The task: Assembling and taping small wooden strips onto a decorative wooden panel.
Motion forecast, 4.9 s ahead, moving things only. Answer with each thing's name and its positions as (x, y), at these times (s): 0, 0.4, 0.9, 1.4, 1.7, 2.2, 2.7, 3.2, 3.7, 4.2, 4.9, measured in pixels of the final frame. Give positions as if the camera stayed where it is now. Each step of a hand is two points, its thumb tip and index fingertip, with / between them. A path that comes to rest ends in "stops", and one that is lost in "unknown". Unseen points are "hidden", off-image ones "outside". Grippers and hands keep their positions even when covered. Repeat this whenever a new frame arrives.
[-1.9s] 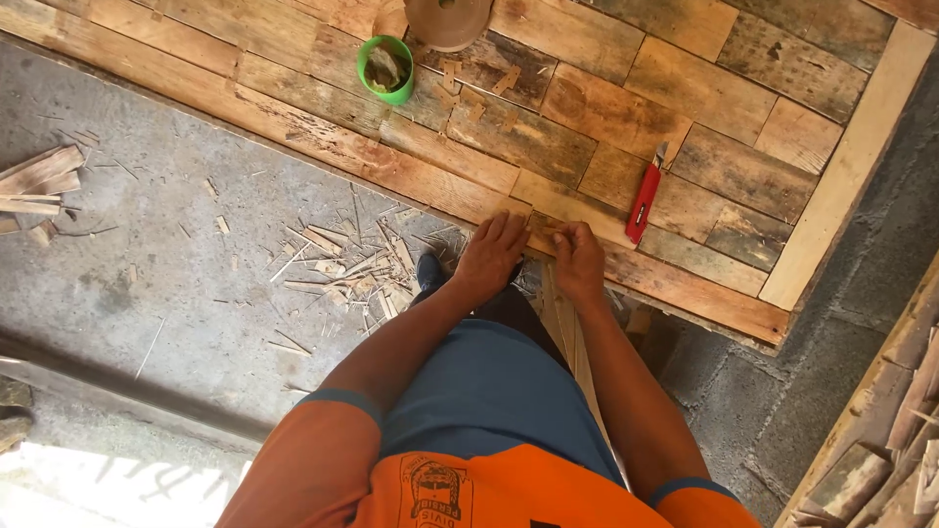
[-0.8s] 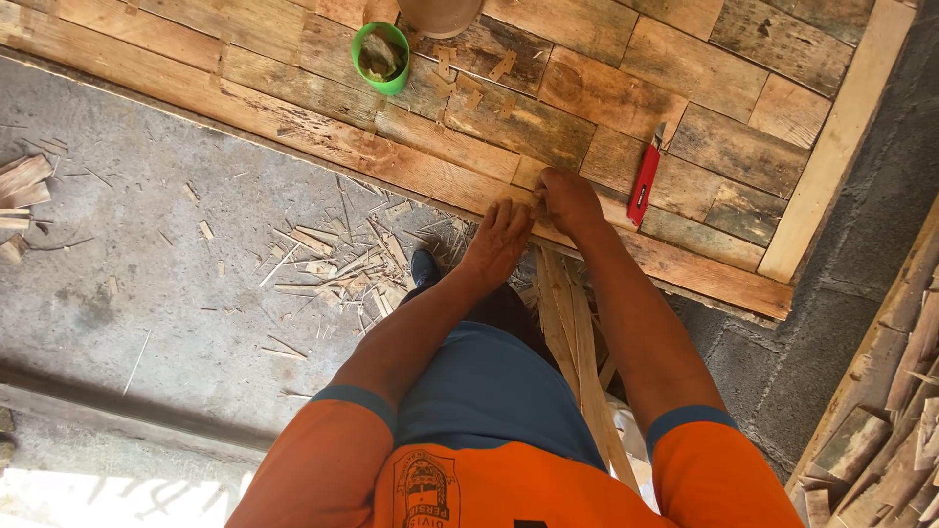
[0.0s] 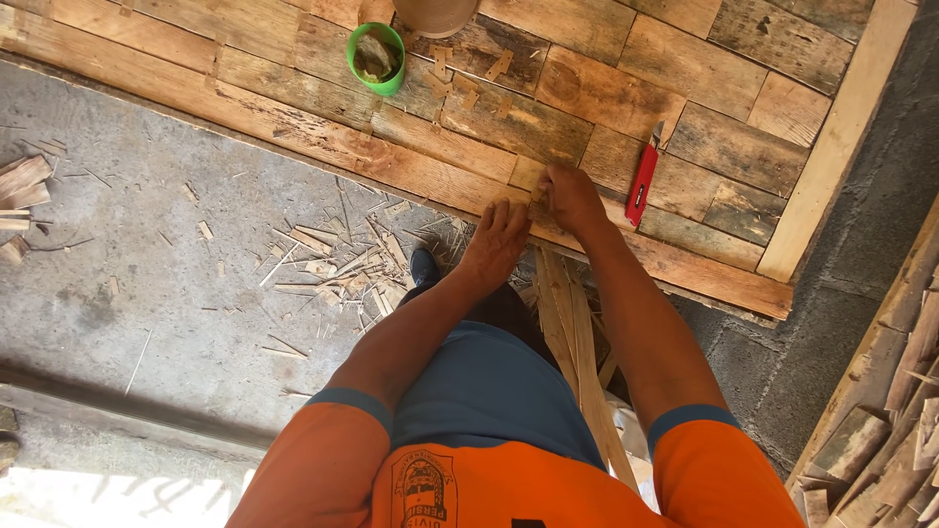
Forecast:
left hand: (524, 251)/(527, 213) (523, 249)/(529, 214) (519, 248)/(529, 217) (519, 251)/(528, 217) (518, 250)/(528, 217) (520, 252)/(527, 214) (523, 257)/(529, 213) (522, 257)/(526, 213) (531, 257)/(532, 213) (518, 267)/(519, 222) (506, 226)/(485, 171)
right hand: (542, 183)/(546, 184) (540, 190)/(541, 189) (536, 191)/(540, 190) (540, 181)/(555, 180) (534, 177)/(555, 179) (533, 186)/(554, 182) (528, 196)/(550, 182) (553, 198)/(555, 177) (528, 182)/(549, 175) (539, 181)/(550, 180) (523, 230)/(545, 189)

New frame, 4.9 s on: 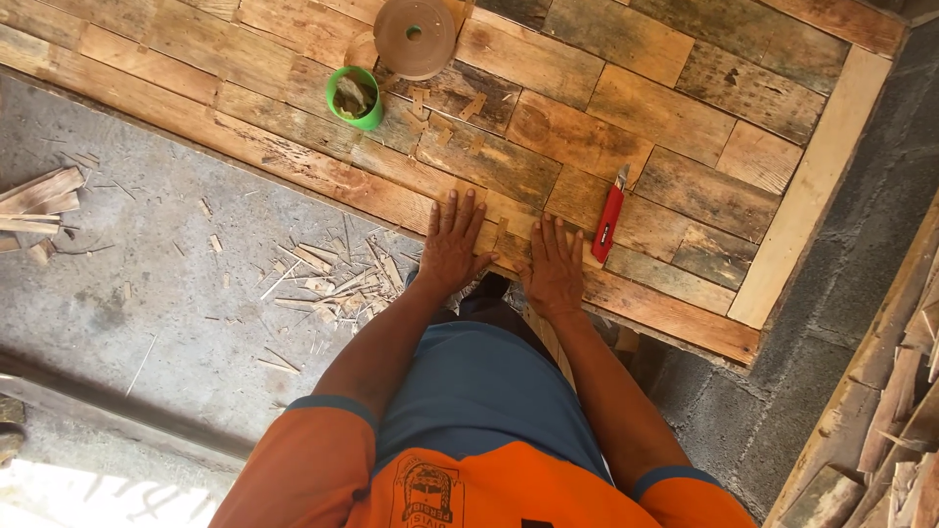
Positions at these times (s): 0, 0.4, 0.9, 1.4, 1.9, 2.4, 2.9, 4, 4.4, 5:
red utility knife: (610, 217) (610, 217) (622, 208) (542, 237) (486, 235) (466, 235) (466, 227) (467, 224) (503, 248) (498, 244)
left hand: (499, 255)/(480, 201) (498, 255)/(481, 201) (496, 250)/(484, 202) (490, 225)/(498, 202) (487, 225)/(502, 205) (472, 230)/(485, 217) (467, 235)/(482, 218) (472, 235)/(483, 215) (473, 237)/(477, 216) (472, 231)/(483, 209)
right hand: (515, 258)/(538, 220) (519, 260)/(539, 223) (593, 223)/(626, 204) (536, 252)/(542, 234) (501, 265)/(511, 248) (494, 268)/(501, 256) (493, 273)/(505, 259) (490, 272)/(508, 252) (525, 285)/(540, 265) (517, 275)/(527, 251)

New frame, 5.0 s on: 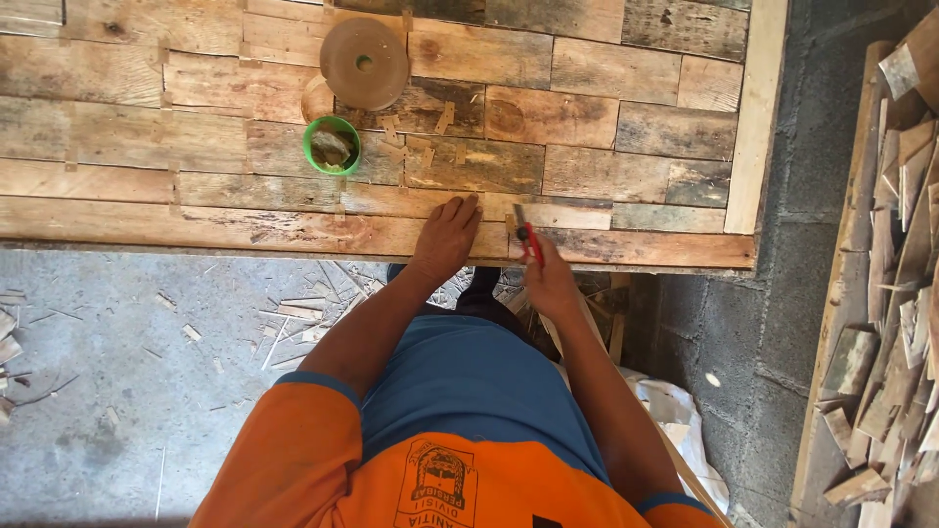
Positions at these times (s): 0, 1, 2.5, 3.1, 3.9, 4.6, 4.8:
red utility knife: (530, 242) (496, 230) (596, 236) (614, 236) (594, 216) (607, 206) (600, 209)
right hand: (529, 259)/(530, 233) (504, 252)/(506, 239) (588, 258)/(600, 236) (602, 249)/(615, 229) (588, 237)/(597, 208) (589, 216)/(605, 198) (583, 218)/(608, 198)

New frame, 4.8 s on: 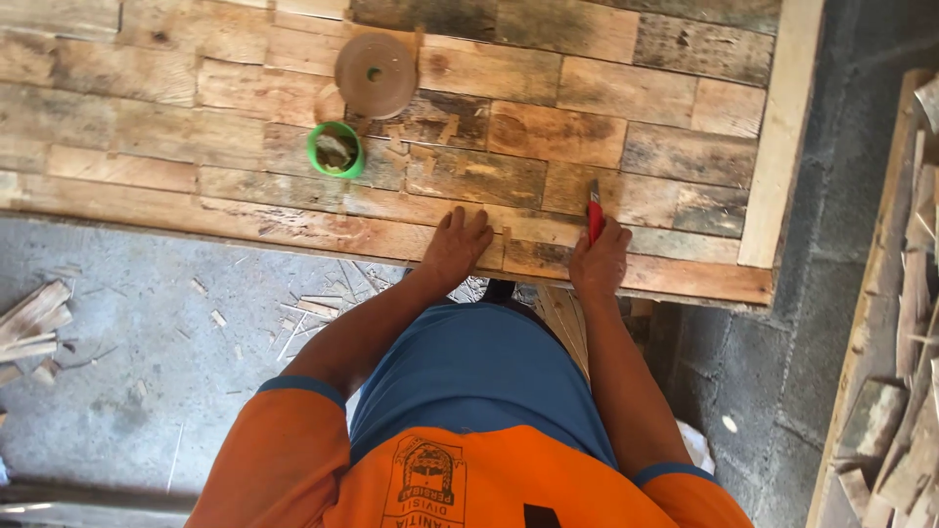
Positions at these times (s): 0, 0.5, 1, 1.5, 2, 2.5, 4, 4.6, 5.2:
red utility knife: (594, 220) (551, 213) (561, 247) stops
short piece of brown paper tape: hidden hidden (471, 181) (478, 183) (409, 196) (380, 175) (354, 159) (366, 156) (376, 158)
left hand: (473, 249)/(488, 226) (472, 257)/(485, 228) (425, 274)/(429, 252) (408, 251)/(405, 231) (406, 192)/(407, 192) (371, 178)/(369, 174) (348, 173)/(342, 156) (358, 152)/(351, 155) (372, 161)/(350, 156)
right hand: (583, 233)/(609, 216) (547, 226)/(556, 204) (471, 193)/(470, 176) (476, 178)/(469, 177) (422, 188)/(410, 186) (387, 178)/(386, 168) (359, 155)/(364, 134) (363, 153)/(377, 143) (369, 153)/(384, 146)

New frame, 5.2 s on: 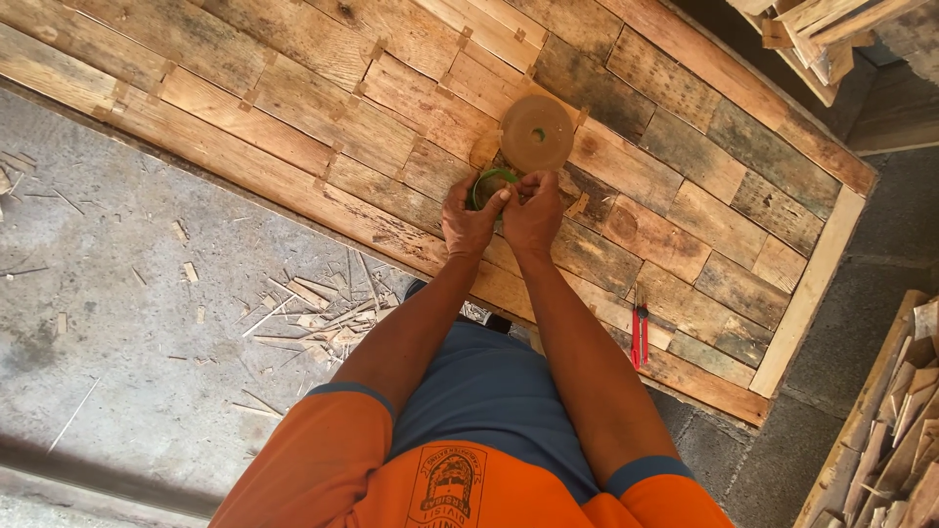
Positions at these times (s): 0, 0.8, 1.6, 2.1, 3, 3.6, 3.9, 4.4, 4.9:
red utility knife: (640, 327) (640, 327) (640, 327) (640, 327) (640, 327) (640, 327) (640, 327) (640, 327) (662, 292)
short piece of brown paper tape: (511, 189) (502, 187) (502, 190) (501, 188) (499, 189) (499, 191) (507, 196) (566, 233) (694, 373)
left hand: (510, 192)/(476, 174) (496, 177)/(477, 177) (493, 190)/(485, 162) (490, 187)/(476, 170) (491, 187)/(486, 177) (484, 185)/(476, 176) (498, 194)/(484, 180) (563, 229)/(554, 208) (637, 332)/(644, 321)
right hand: (508, 184)/(526, 183) (510, 189)/(528, 187) (512, 194)/(529, 180) (520, 195)/(529, 173) (505, 187)/(511, 179) (518, 182)/(517, 181) (514, 198)/(520, 191) (570, 236)/(572, 239) (694, 373)/(691, 375)

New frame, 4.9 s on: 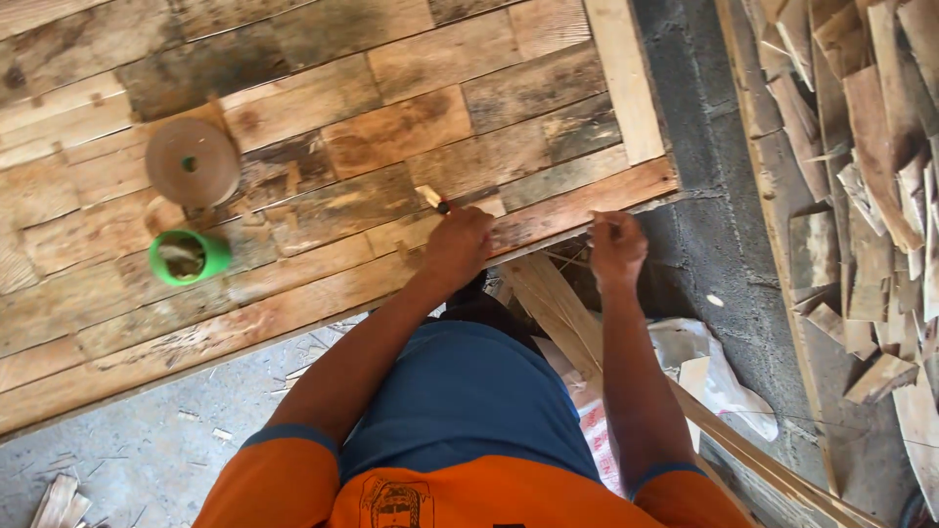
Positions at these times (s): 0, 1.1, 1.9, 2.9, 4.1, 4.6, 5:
red utility knife: (448, 213) (495, 168) stops
short piece of brown paper tape: (596, 217) hidden hidden (637, 198) (638, 207) (638, 204) (639, 197)
left hand: (491, 246)/(487, 231) (569, 244)/(577, 194) (575, 192)/(601, 167) (574, 190)/(603, 174) (563, 194)/(604, 173) (572, 186)/(609, 169) (575, 194)/(609, 172)
right hand: (594, 217)/(596, 220) (612, 175)/(644, 158) (637, 179)/(647, 159) (602, 215)/(645, 202) (599, 214)/(646, 209) (601, 213)/(644, 208) (629, 205)/(650, 199)

